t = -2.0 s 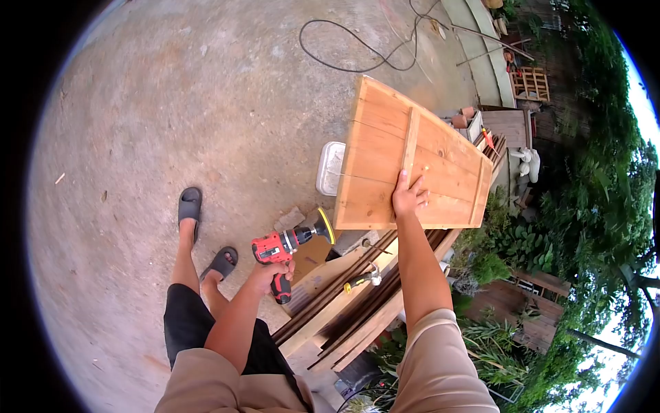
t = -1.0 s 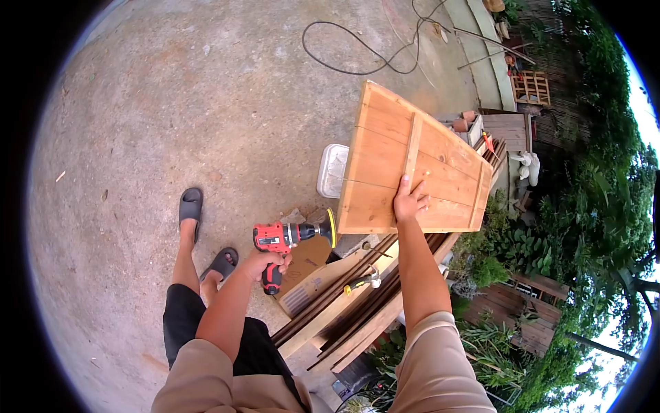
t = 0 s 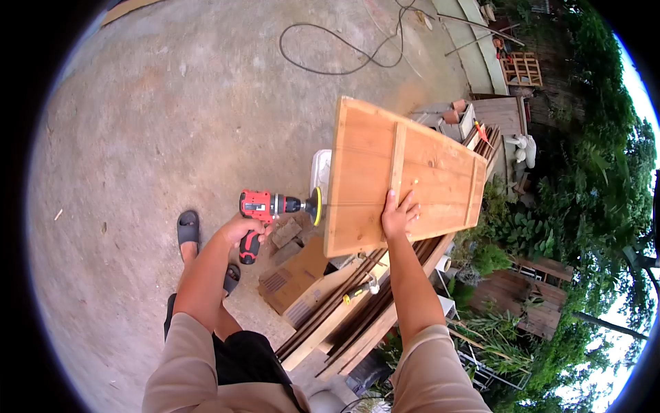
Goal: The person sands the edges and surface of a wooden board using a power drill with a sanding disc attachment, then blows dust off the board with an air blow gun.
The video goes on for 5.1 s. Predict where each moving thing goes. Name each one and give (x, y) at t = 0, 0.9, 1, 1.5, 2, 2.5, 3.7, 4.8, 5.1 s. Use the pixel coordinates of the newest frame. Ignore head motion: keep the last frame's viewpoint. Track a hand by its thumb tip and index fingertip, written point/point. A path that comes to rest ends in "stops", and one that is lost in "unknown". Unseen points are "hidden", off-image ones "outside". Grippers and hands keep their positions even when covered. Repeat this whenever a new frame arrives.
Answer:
red cordless drill with sanding disc: (265, 206) (283, 109) (284, 109) (282, 114) (279, 132) (275, 162) (271, 251) (350, 103) (340, 131)
left hand: (261, 232)/(275, 218) (275, 125)/(294, 124) (276, 126)/(296, 124) (273, 133)/(294, 130) (270, 152)/(290, 149) (265, 182)/(285, 178) (266, 273)/(281, 265) (329, 129)/(331, 121) (321, 161)/(322, 156)

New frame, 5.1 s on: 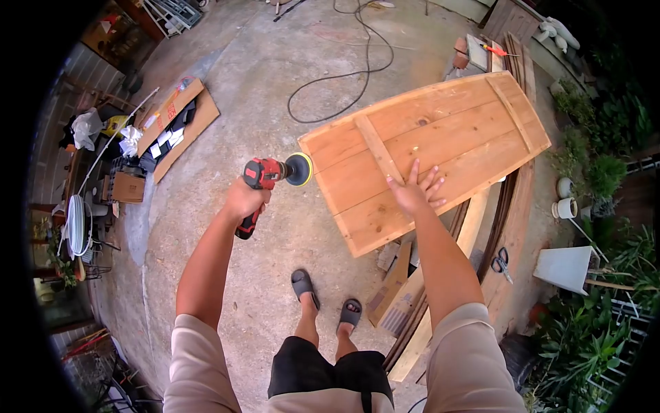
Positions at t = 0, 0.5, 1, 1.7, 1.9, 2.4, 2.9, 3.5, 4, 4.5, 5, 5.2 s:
red cordless drill with sanding disc: (266, 173) (285, 222) (279, 141) (308, 220) (325, 269) (316, 251) (331, 279) (340, 277) (411, 264) (383, 274) (338, 264) (395, 222)
left hand: (268, 197)/(267, 194) (279, 243)/(278, 236) (266, 158)/(262, 151) (289, 230)/(297, 215) (304, 278)/(315, 253) (296, 264)/(305, 236) (317, 295)/(319, 265) (328, 294)/(329, 266) (392, 279)/(395, 263) (368, 289)/(369, 272) (319, 280)/(323, 267) (375, 222)/(384, 212)
right hand: (388, 177)/(420, 162) (389, 178)/(421, 163) (392, 178)/(423, 161) (390, 177)/(421, 163) (391, 176)/(421, 161) (393, 176)/(423, 162) (395, 176)/(423, 161) (403, 175)/(426, 162) (425, 191)/(434, 167) (427, 192)/(435, 168) (454, 211)/(476, 207) (382, 253)/(394, 261)

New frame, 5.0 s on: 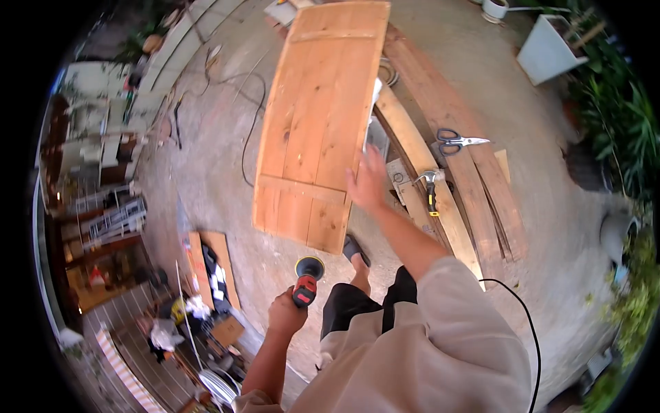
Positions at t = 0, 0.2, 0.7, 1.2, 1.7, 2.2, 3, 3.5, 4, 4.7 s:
red cordless drill with sanding disc: (305, 285) (295, 245) (365, 238) (374, 211) (388, 158) (390, 102) (397, 25) outside (357, 8) (478, 234)
wooden board with two cross battens: (319, 121) (319, 121) (319, 115) (313, 114) (311, 118) (310, 109) (310, 106) (314, 99) (320, 107) (329, 98)
left hand: (301, 303)/(298, 294) (282, 261)/(283, 249) (347, 233)/(351, 228) (360, 206)/(364, 201) (374, 152)/(376, 149) (375, 99)/(375, 93) (383, 29)/(380, 26) (381, 1)/outside (348, 22)/(346, 18) (463, 230)/(490, 220)
right hand: (348, 173)/(359, 149) (348, 238)/(371, 228) (327, 243)/(335, 246) (329, 242)/(336, 251) (344, 238)/(354, 230) (343, 237)/(352, 229) (342, 236)/(350, 230) (342, 236)/(351, 228) (340, 232)/(350, 228) (376, 288)/(381, 290)

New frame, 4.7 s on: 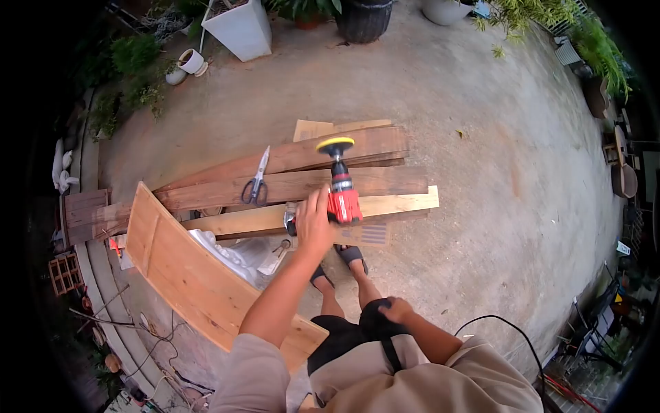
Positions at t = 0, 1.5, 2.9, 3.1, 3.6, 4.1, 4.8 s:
red cordless drill with sanding disc: (341, 200) (355, 212) stops
orange air blow gun: (114, 246) (114, 246) (114, 246) (114, 246) (114, 246) (116, 244) (117, 284)
left hand: (330, 218)/(325, 186) (327, 390)/(328, 382) (211, 385)/(213, 385) (167, 352)/(167, 351) (115, 261)/(109, 255) (118, 254)/(112, 245) (116, 288)/(118, 286)
right hand: (379, 308)/(388, 301) (375, 329)/(392, 325) (211, 367)/(220, 358) (193, 344)/(200, 334) (185, 360)/(194, 362) (122, 261)/(120, 252) (129, 292)/(129, 285)

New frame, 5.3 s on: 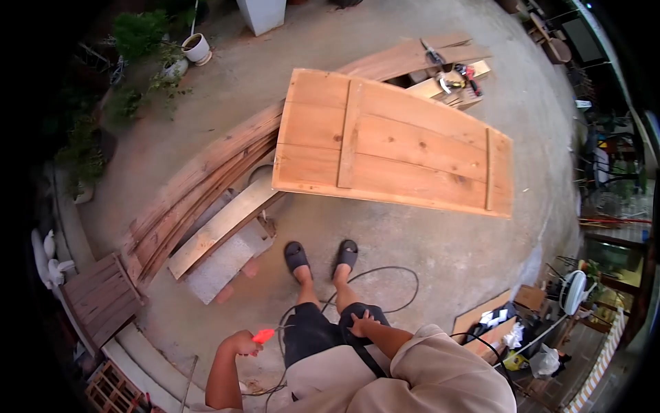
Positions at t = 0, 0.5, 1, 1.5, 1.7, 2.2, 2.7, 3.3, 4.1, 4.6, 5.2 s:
wooden board with two cross battens: (400, 145) (400, 145) (400, 145) (400, 145) (400, 145) (400, 145) (414, 156) (400, 156) (399, 150) (392, 173) (381, 176)
orange air blow gun: (263, 337) (315, 320) (277, 317) (361, 196) (385, 157) (480, 181) (496, 204) (339, 219) (282, 168) (249, 164) (342, 190)
left hand: (261, 349)/(253, 351) (308, 331)/(301, 332) (279, 337)/(269, 339) (365, 213)/(355, 218) (398, 186)/(387, 189) (475, 184)/(470, 184) (493, 203)/(487, 203) (363, 237)/(353, 240) (290, 179)/(284, 184) (259, 167)/(258, 166) (353, 194)/(343, 195)
right hand: (345, 328)/(352, 314) (348, 301)/(349, 300) (364, 314)/(374, 307) (434, 234)/(431, 228) (452, 219)/(450, 213) (492, 217)/(495, 210) (513, 196)/(519, 187) (486, 182)/(491, 161) (466, 184)/(478, 165) (507, 197)/(509, 208) (506, 194)/(502, 206)

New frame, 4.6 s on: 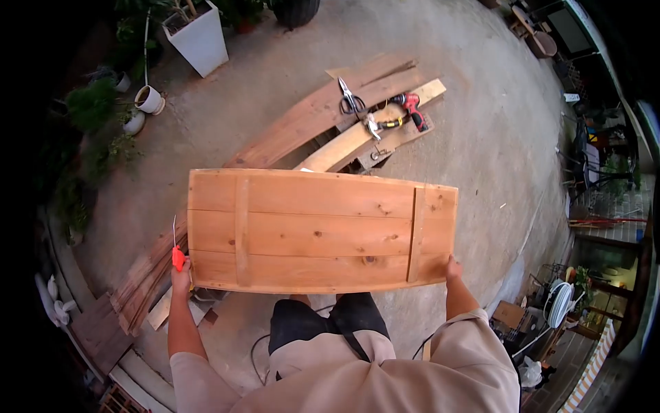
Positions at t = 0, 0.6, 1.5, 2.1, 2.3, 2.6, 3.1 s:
wooden board with two cross battens: (322, 231) (316, 232) (321, 228) (317, 218) (316, 216) (315, 219) (317, 223)
orange air blow gun: (178, 258) (232, 298) (172, 275) (173, 337) (173, 311) (177, 287) (174, 321)
left hand: (187, 259)/(188, 256) (243, 298)/(239, 296) (184, 273)/(185, 271) (180, 331)/(183, 333) (178, 306)/(180, 304) (181, 284)/(182, 281) (184, 322)/(185, 325)
right hand: (448, 254)/(454, 262) (446, 253)/(443, 262) (449, 252)/(447, 257) (461, 271)/(467, 273) (444, 261)/(457, 261) (439, 257)/(454, 256) (456, 269)/(466, 272)

